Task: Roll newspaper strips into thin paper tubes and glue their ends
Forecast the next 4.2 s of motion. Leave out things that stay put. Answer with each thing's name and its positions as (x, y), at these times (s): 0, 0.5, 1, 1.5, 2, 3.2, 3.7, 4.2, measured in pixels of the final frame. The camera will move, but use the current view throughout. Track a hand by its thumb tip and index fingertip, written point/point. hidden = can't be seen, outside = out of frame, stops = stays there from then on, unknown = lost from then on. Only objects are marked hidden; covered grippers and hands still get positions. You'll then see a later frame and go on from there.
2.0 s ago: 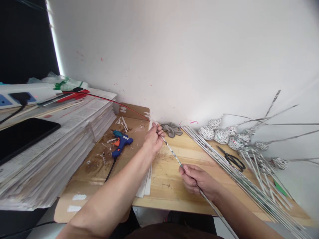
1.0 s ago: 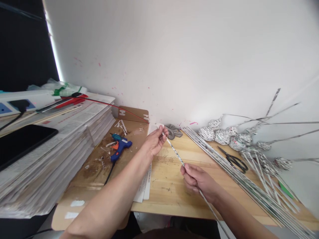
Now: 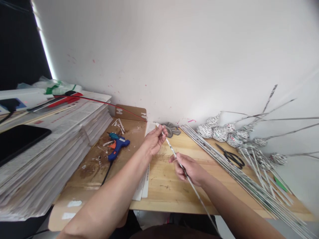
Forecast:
thin rolled newspaper tube: (187, 177) (189, 175) (189, 175) (187, 177) (183, 177) (181, 175) (184, 177) (184, 176)
left hand: (162, 126)/(165, 127) (163, 127)/(165, 128) (163, 126)/(166, 128) (162, 126)/(166, 129) (152, 123)/(157, 128) (150, 122)/(157, 129) (145, 120)/(151, 127) (142, 120)/(148, 127)
right hand: (177, 154)/(172, 161) (174, 149)/(170, 155) (171, 146)/(169, 152) (172, 145)/(168, 153) (168, 151)/(167, 161) (166, 147)/(161, 156) (175, 160)/(174, 172) (179, 166)/(178, 176)

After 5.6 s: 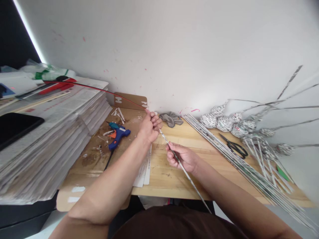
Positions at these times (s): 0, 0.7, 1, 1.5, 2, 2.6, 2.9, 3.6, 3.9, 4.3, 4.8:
thin rolled newspaper tube: (180, 163) (182, 162) (181, 163) (180, 162) (179, 163) (181, 164) (181, 159) (183, 163) (183, 163) (187, 166) (187, 165)
right hand: (169, 144)/(168, 149) (167, 139)/(164, 146) (165, 136)/(162, 143) (162, 131)/(162, 138) (164, 133)/(163, 143) (164, 136)/(160, 145) (168, 148)/(169, 155) (173, 149)/(171, 157) (173, 148)/(171, 156) (174, 147)/(170, 156) (174, 144)/(170, 153)

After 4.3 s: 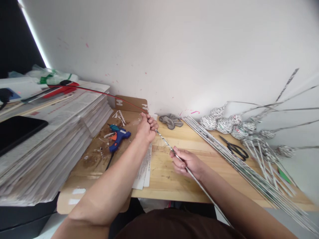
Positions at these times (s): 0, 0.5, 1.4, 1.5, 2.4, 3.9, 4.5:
right hand: (174, 149)/(170, 158) (174, 146)/(170, 155) (169, 145)/(167, 153) (169, 144)/(166, 153) (168, 143)/(164, 153) (169, 149)/(169, 157) (169, 146)/(166, 155)

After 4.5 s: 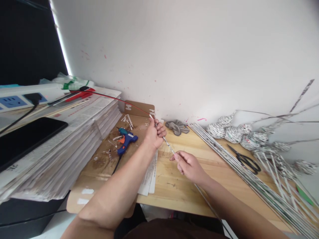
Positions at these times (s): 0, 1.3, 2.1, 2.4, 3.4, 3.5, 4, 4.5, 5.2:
right hand: (176, 153)/(172, 161) (175, 155)/(173, 162) (179, 152)/(178, 169) (178, 155)/(182, 169) (173, 165)/(183, 170) (175, 164)/(184, 171) (183, 165)/(189, 178) (180, 165)/(183, 175) (171, 154)/(173, 160)

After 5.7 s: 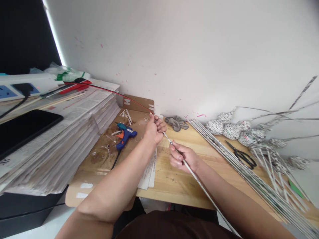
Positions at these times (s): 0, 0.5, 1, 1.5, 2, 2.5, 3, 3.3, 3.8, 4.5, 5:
right hand: (172, 142)/(172, 151) (169, 139)/(166, 148) (165, 135)/(164, 144) (171, 143)/(168, 151) (172, 144)/(169, 154) (169, 146)/(168, 152) (172, 143)/(170, 153) (170, 143)/(169, 151) (167, 142)/(167, 150) (166, 138)/(164, 146) (168, 136)/(167, 143)

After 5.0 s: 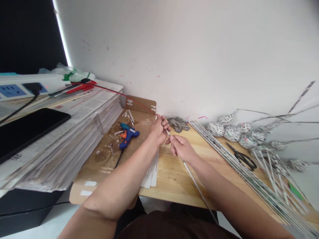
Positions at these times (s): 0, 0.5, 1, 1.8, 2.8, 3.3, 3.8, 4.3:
thin rolled newspaper tube: (188, 170) (189, 167) (192, 168) (199, 170) stops
left hand: (158, 111)/(164, 118) (160, 112)/(166, 119) (168, 117)/(171, 124) (177, 125)/(181, 123) (178, 126)/(181, 123) (177, 127)/(181, 124) (178, 127)/(180, 123) (178, 128)/(178, 124)
right hand: (170, 136)/(169, 143) (171, 134)/(169, 142) (175, 135)/(173, 143) (180, 134)/(179, 141) stops

